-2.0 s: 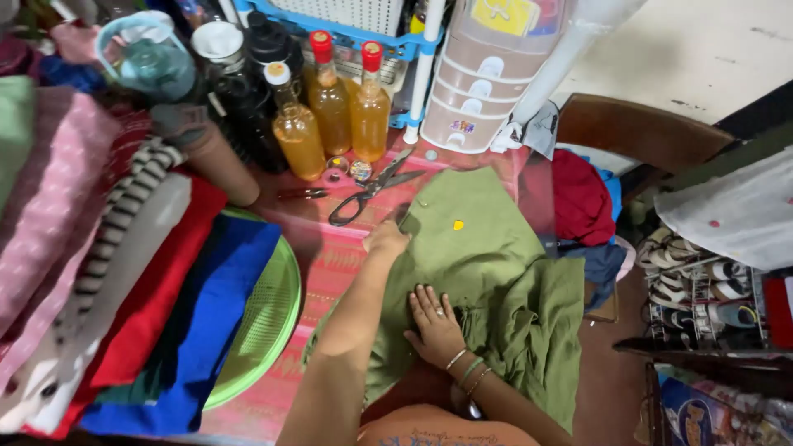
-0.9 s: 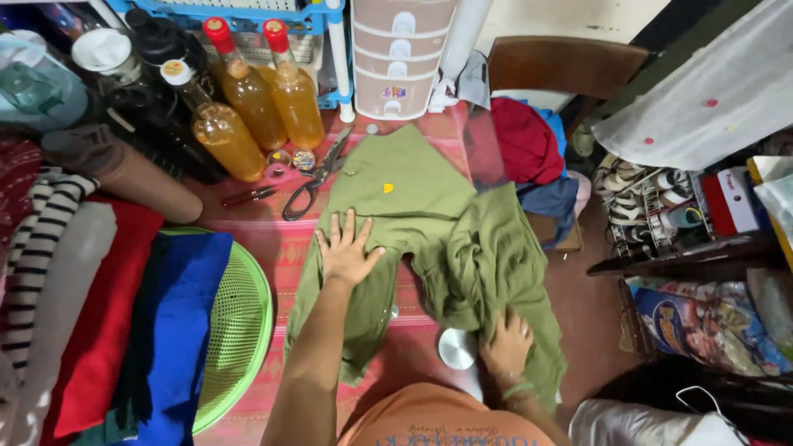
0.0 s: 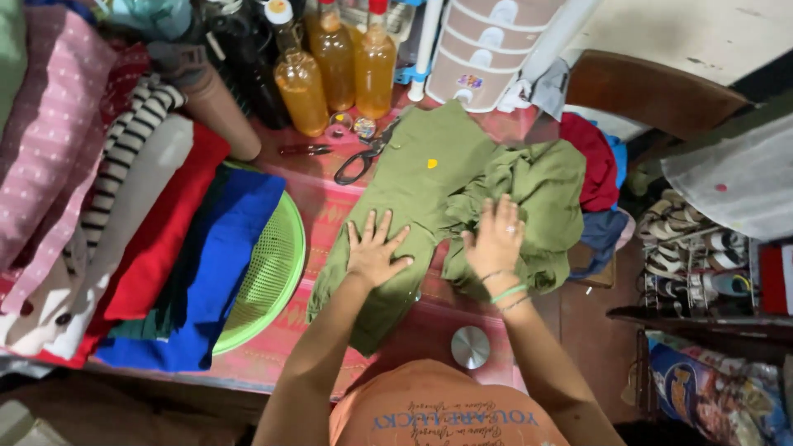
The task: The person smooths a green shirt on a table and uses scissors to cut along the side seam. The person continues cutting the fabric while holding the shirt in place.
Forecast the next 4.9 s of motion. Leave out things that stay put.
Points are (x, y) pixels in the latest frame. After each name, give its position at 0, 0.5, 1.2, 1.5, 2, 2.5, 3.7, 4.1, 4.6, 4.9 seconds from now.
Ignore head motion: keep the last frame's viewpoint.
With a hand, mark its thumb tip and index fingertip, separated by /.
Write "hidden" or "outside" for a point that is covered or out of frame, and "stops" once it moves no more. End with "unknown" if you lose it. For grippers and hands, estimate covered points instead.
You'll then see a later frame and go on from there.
olive green shirt: (456, 208) (454, 211) (451, 215) (453, 212) (450, 215) (442, 213) (447, 228) (449, 226) (450, 220) (450, 217)
left hand: (412, 261)/(409, 228) (321, 322)/(303, 307) (346, 293)/(347, 289) (366, 276)/(368, 263) (330, 315)/(315, 297) (308, 317)/(302, 317) (312, 335)/(297, 311) (404, 254)/(397, 227) (405, 204)/(394, 180) (404, 200)/(392, 177)
right hand: (464, 233)/(488, 201) (402, 272)/(400, 237) (401, 269)/(395, 259) (471, 212)/(465, 202) (439, 264)/(429, 250) (340, 336)/(324, 299) (427, 278)/(429, 252) (435, 284)/(438, 254) stops

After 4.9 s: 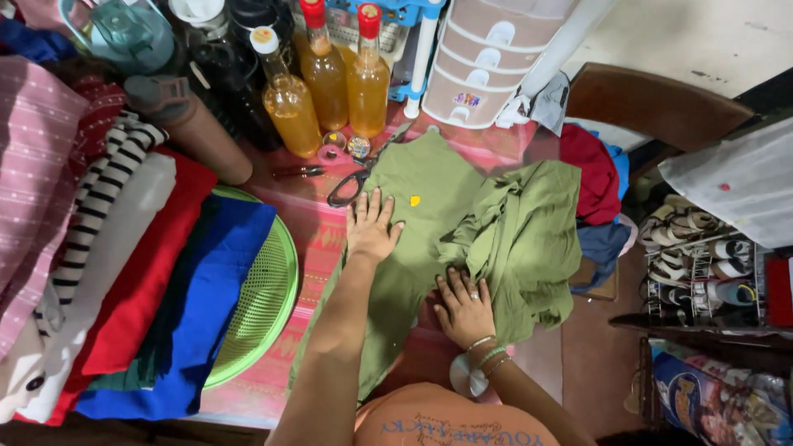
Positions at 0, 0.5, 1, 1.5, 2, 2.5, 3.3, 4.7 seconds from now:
left hand: (402, 223)/(390, 198) (367, 249)/(362, 222) (360, 257)/(350, 229) stops

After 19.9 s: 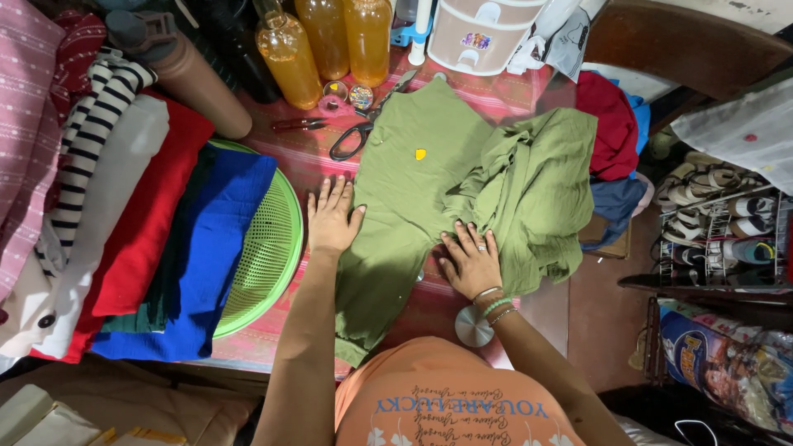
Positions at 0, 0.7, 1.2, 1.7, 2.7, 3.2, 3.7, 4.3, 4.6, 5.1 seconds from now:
left hand: (365, 208)/(351, 183) (365, 208)/(351, 183) (365, 208)/(351, 183) (365, 208)/(351, 182) (364, 208)/(351, 182) (364, 209)/(351, 183) (380, 209)/(369, 194) (405, 237)/(389, 202) (396, 280)/(386, 249) (329, 305)/(316, 292)
right hand: (439, 260)/(440, 233) (440, 260)/(441, 234) (439, 259)/(440, 233) (439, 259)/(440, 233) (439, 259)/(440, 233) (439, 260)/(440, 233) (439, 261)/(440, 234) (439, 259)/(441, 233) (437, 260)/(442, 237) (402, 279)/(395, 248)

